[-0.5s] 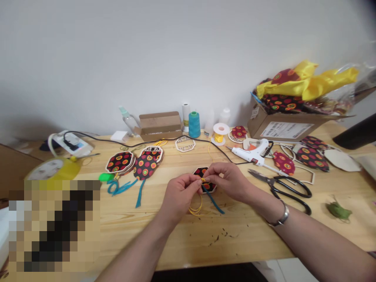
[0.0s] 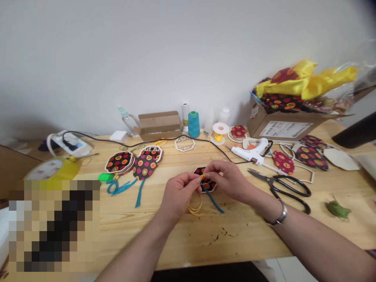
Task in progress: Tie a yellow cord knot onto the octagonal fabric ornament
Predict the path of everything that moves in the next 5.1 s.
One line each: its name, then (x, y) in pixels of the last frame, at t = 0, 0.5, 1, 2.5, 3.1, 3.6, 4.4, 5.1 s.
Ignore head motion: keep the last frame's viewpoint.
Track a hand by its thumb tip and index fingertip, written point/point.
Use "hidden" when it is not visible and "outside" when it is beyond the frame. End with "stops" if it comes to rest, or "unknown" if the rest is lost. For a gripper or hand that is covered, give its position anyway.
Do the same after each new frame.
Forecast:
left hand: (201, 178)/(203, 183) (201, 177)/(202, 183) (201, 178)/(203, 183) (201, 181)/(205, 186) (202, 181)/(206, 185) (206, 180)/(209, 188) (204, 179)/(210, 185) (205, 183)/(209, 190)
right hand: (207, 174)/(206, 178) (207, 170)/(206, 174) (203, 171)/(204, 177) (207, 167)/(212, 173) (207, 165)/(207, 175) (204, 171)/(206, 178) (205, 170)/(208, 174) (208, 166)/(213, 171)

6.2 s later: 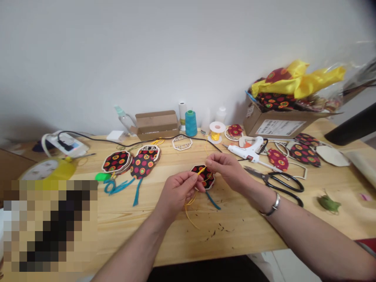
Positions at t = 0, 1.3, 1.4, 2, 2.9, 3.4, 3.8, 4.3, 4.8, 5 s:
yellow cord: (192, 190) (212, 148) (221, 143) (197, 177) (196, 180) (214, 175) (194, 183) (201, 185) (209, 168) (210, 169)
left hand: (199, 175)/(204, 181) (186, 167)/(189, 171) (184, 166)/(186, 170) (195, 173)/(202, 179) (203, 180)/(205, 188) (186, 167)/(191, 163) (189, 169)/(193, 168) (202, 180)/(208, 185) stops
right hand: (204, 163)/(207, 170) (238, 131)/(238, 136) (240, 131)/(239, 134) (202, 185)/(197, 186) (205, 175)/(191, 165) (206, 161)/(208, 174) (197, 178)/(201, 194) (204, 166)/(205, 171) (228, 140)/(225, 145) (228, 139)/(226, 143)

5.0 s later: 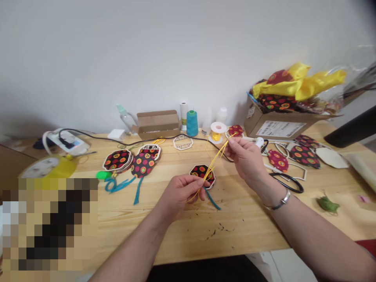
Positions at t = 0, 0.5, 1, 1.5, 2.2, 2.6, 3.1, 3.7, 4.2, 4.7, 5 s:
yellow cord: (211, 168) (229, 200) (205, 176) (201, 177) (201, 180) stops
left hand: (204, 181)/(211, 187) (198, 177)/(205, 172) (206, 165)/(211, 167) (203, 165)/(208, 169) (202, 165)/(204, 164) (203, 166)/(205, 165) (204, 167)/(205, 167) (202, 166)/(203, 166) (204, 168)/(205, 169) (204, 167)/(204, 168) (201, 165)/(199, 161)
right hand: (230, 139)/(227, 144) (244, 214)/(241, 215) (200, 160)/(202, 164) (200, 162)/(201, 166) (201, 161)/(202, 166) (201, 162)/(203, 166) (201, 162)/(203, 168) (202, 161)/(205, 166) (203, 159)/(206, 167) (202, 163)/(205, 169) (202, 163)/(207, 170)

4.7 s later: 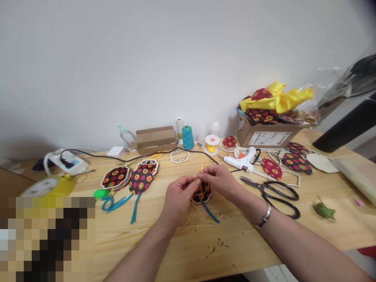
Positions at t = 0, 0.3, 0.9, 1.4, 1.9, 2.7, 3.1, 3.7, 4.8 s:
yellow cord: (199, 193) (197, 193) (193, 197) (195, 201) (196, 201) (194, 202) (193, 202) (192, 196) (197, 199)
left hand: (200, 180)/(200, 181) (197, 178)/(195, 174) (195, 177)/(198, 175) (199, 179)/(199, 181) (199, 179)/(201, 180) (198, 179)/(199, 181) (195, 177)/(195, 178) (192, 176)/(193, 177) (201, 180)/(203, 184)
right hand: (198, 175)/(202, 182) (198, 176)/(203, 182) (196, 180)/(199, 185) (200, 184)/(199, 187) (200, 182)/(200, 186) (199, 184)/(198, 187) (199, 183)/(202, 189) (195, 207)/(197, 209) (199, 174)/(201, 178)

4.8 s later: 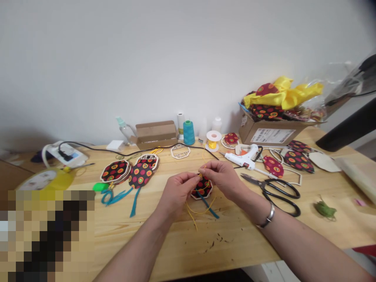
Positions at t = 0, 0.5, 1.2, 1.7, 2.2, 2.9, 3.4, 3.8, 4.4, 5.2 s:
yellow cord: (197, 194) (197, 194) (201, 183) (202, 177) (201, 183) (201, 193) (201, 193) (200, 193) (192, 182) (193, 199)
left hand: (202, 176)/(203, 180) (199, 175)/(202, 179) (201, 178)/(202, 182) (200, 182)/(205, 180) (203, 180)/(200, 170) (202, 178)/(204, 179) (201, 177)/(203, 179) (200, 176)/(202, 177) (194, 172)/(195, 173) (200, 174)/(203, 175)
right hand: (199, 170)/(201, 174) (199, 173)/(201, 176) (202, 169)/(203, 175) (202, 167)/(206, 173) (200, 173)/(203, 179) (199, 175)/(203, 178) (199, 174)/(204, 178) (200, 171)/(203, 178) (196, 193)/(196, 196) (197, 172)/(200, 175)

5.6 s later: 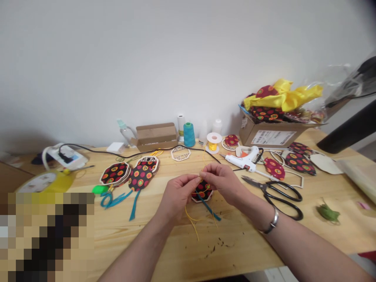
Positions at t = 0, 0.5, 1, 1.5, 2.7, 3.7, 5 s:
yellow cord: (199, 193) (198, 192) (200, 191) (200, 191) (204, 184) (204, 192) (192, 183)
left hand: (204, 178)/(205, 179) (203, 179)/(205, 180) (201, 179)/(204, 181) (200, 177)/(200, 179) (207, 185)/(207, 188) (202, 181)/(205, 184) (194, 174)/(195, 175)
right hand: (200, 174)/(204, 179) (200, 174)/(203, 178) (200, 176)/(203, 180) (203, 173)/(206, 178) (203, 169)/(209, 175) (200, 178)/(204, 182) (196, 198)/(199, 201)

